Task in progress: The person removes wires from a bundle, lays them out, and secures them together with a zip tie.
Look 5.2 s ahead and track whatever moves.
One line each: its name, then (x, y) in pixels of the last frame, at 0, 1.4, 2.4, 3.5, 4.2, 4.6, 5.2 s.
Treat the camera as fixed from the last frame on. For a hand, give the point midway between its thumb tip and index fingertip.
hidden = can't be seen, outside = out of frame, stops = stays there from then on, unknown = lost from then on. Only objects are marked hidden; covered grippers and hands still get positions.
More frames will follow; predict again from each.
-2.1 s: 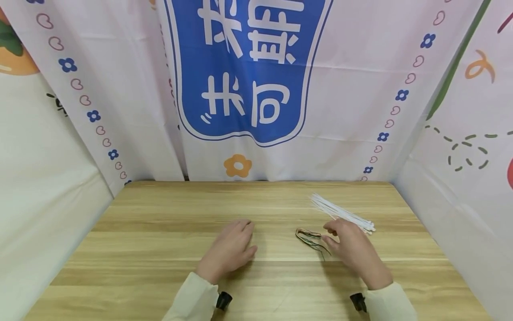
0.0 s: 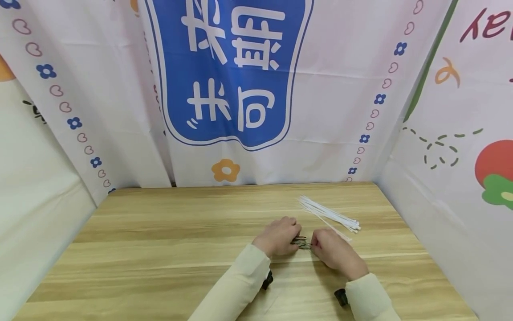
thin brown wire: (301, 243) (292, 237) (265, 242) (266, 235) (268, 232) (267, 230) (267, 225)
thin green wire: (302, 245) (290, 238) (252, 245) (243, 241) (235, 234) (226, 233) (214, 229)
thin black wire: (300, 240) (291, 236) (251, 244) (241, 239) (232, 232) (223, 230) (212, 227)
left hand: (288, 243) (279, 239) (243, 249) (234, 247) (234, 237) (220, 236) (213, 232)
right hand: (305, 247) (289, 241) (286, 239) (299, 229) (304, 228) (312, 225) (317, 221)

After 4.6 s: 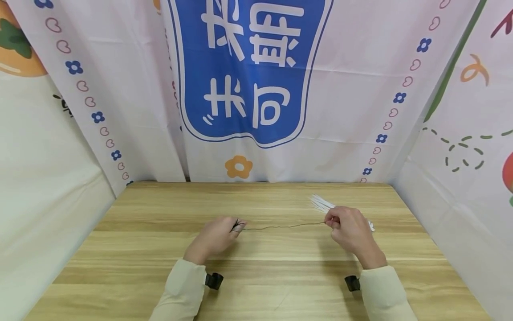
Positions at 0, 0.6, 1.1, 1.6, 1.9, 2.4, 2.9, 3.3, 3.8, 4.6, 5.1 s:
thin brown wire: (279, 226) (278, 223) (281, 221) (280, 223) (279, 221) (277, 222) (276, 222) (275, 225) (273, 229) (274, 236) (270, 236)
thin green wire: (238, 227) (227, 223) (222, 223) (215, 222) (212, 218) (210, 217) (209, 221) (209, 226) hidden hidden hidden
thin black wire: (236, 225) (225, 222) (219, 221) (212, 220) (209, 216) (208, 216) (206, 219) (208, 223) (212, 227) (214, 229) (218, 228)
left hand: (233, 230) (225, 227) (220, 226) (214, 226) (208, 222) (204, 223) (201, 225) (207, 229) (210, 233) (212, 236) (217, 234)
right hand: (325, 224) (330, 220) (336, 219) (331, 220) (331, 223) (334, 226) (326, 224) (323, 226) (319, 231) (317, 235) (314, 233)

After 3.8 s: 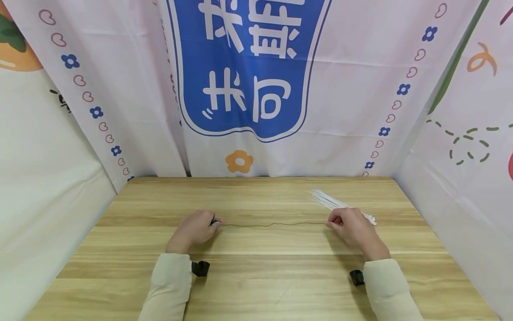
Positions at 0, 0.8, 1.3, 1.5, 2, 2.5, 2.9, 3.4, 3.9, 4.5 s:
thin black wire: (213, 221) (215, 223) (219, 223) (222, 223) (227, 221) (237, 222) (242, 224) (246, 225) stops
left hand: (212, 228) (213, 230) (218, 228) (220, 229) (223, 228) (231, 228) (234, 229) stops
right hand: (320, 225) (318, 229) (315, 227) (313, 227) (306, 227) (293, 231) (278, 237) (258, 238) (245, 238) (249, 230)

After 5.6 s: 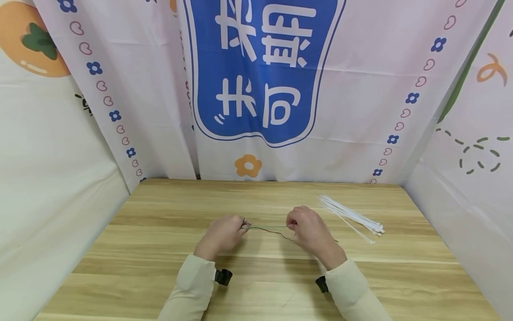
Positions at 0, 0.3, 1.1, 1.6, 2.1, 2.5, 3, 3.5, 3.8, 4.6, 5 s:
thin green wire: (265, 226) (267, 225) (276, 221) (279, 219) stops
thin black wire: (244, 223) (245, 224) (244, 222) (243, 222) (239, 220) (232, 217) (225, 214) (221, 216) stops
left hand: (239, 230) (240, 232) (239, 232) (239, 232) (236, 227) (231, 224) (230, 219) (222, 222) (220, 222) (217, 221) (215, 221)
right hand: (286, 227) (290, 226) (304, 219) (314, 216) (322, 214) (326, 215) (328, 213) (332, 212) (331, 213) (332, 216) (330, 217)

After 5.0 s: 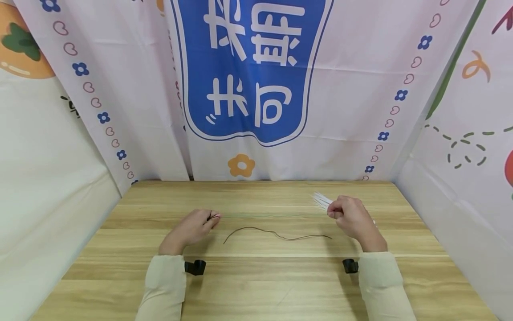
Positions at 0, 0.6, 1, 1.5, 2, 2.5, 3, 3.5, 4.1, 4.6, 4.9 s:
thin green wire: (275, 215) (274, 219) (274, 222) (274, 226) (275, 230) (276, 232) (274, 235) (272, 248) stops
thin black wire: (211, 217) (212, 220) (214, 224) (216, 225) (218, 226) (217, 226) (213, 227) (212, 225) (217, 224) (222, 223) (225, 223)
left hand: (209, 222) (209, 226) (211, 229) (211, 231) (213, 233) (212, 233) (209, 232) (207, 230) (212, 230) (217, 229) (220, 229)
right hand: (324, 215) (320, 219) (319, 222) (318, 225) (317, 228) (317, 230) (317, 230) (317, 227) (315, 222) (312, 219) (309, 219)

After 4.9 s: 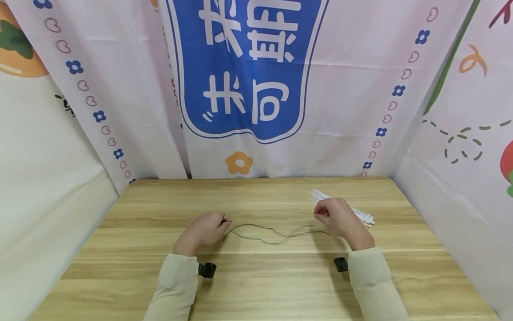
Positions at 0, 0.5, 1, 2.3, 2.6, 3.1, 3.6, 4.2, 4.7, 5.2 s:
thin black wire: (224, 220) (229, 221) (231, 220) (253, 225) (254, 228) (256, 227) (257, 227) (267, 220) (269, 214) (268, 213)
left hand: (218, 227) (223, 228) (226, 228) (245, 231) (247, 233) (244, 232) (231, 232) (225, 231) (213, 226) (203, 224)
right hand: (308, 216) (300, 216) (291, 218) (251, 231) (248, 232) (255, 230) (276, 225) (294, 218) (310, 213) (317, 211)

